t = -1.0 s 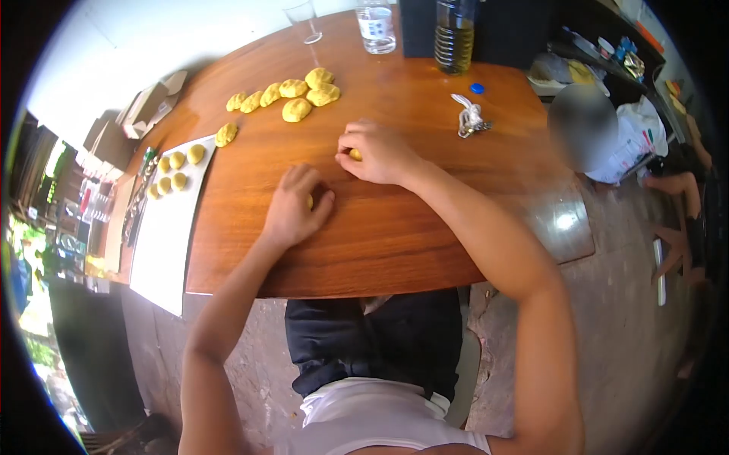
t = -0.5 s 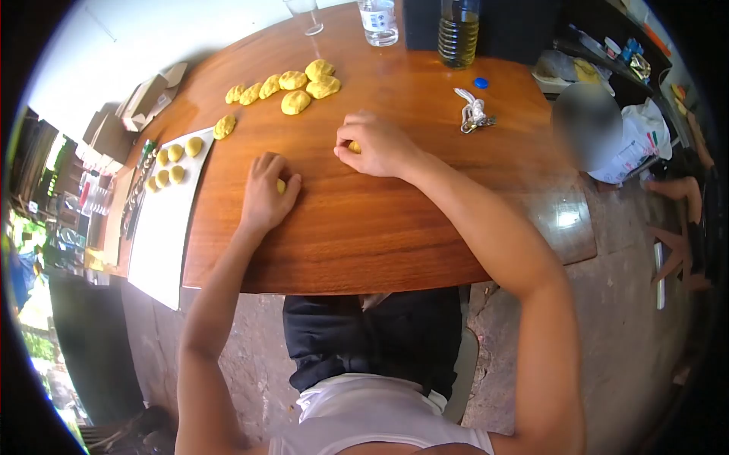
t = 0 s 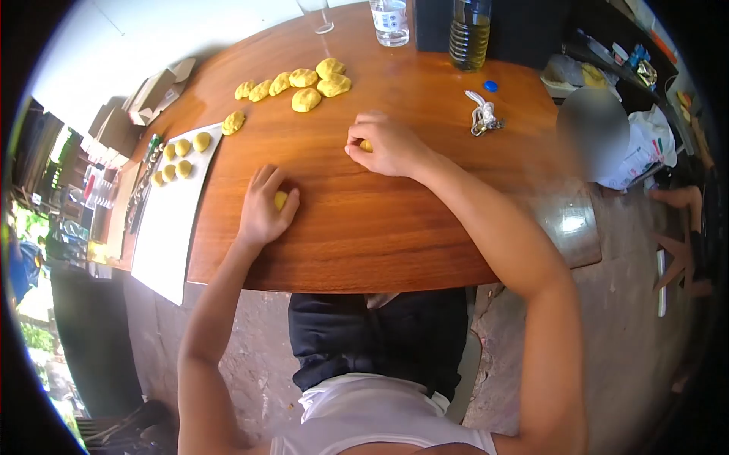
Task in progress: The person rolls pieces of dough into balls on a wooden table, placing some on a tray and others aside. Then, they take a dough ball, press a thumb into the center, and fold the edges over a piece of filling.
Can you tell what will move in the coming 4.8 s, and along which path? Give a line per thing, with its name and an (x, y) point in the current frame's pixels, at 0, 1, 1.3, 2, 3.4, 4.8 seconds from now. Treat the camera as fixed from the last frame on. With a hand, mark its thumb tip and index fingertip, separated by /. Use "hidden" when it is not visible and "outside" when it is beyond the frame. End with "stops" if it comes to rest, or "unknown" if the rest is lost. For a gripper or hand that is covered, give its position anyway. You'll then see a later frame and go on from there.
yellow dough ball: (278, 200) (303, 226) (298, 213) (299, 227) (300, 228) (317, 202)
left hand: (293, 193)/(290, 184) (319, 240)/(332, 212) (314, 208)/(320, 182) (315, 225)/(317, 196) (316, 225)/(320, 200) (333, 196)/(336, 168)

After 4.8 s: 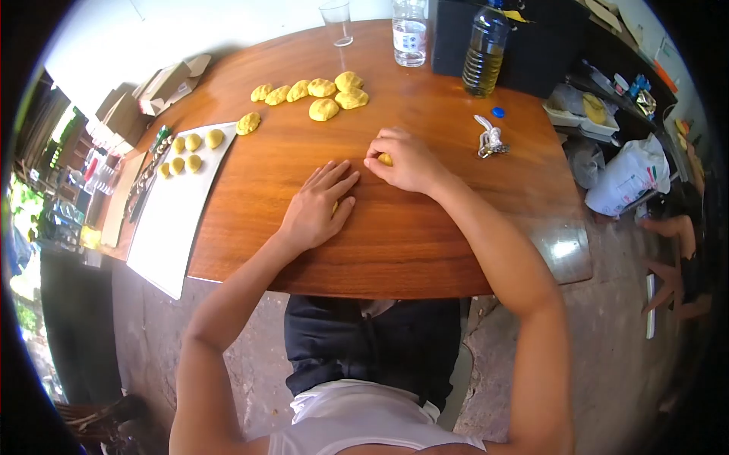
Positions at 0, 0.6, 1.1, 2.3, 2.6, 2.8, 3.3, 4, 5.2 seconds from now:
yellow dough ball: (330, 208) (310, 210) hidden (319, 181) stops
left hand: (346, 204)/(351, 177) (319, 211)/(319, 179) (330, 173)/(346, 166) (338, 184)/(347, 172) (337, 185)/(346, 171) stops

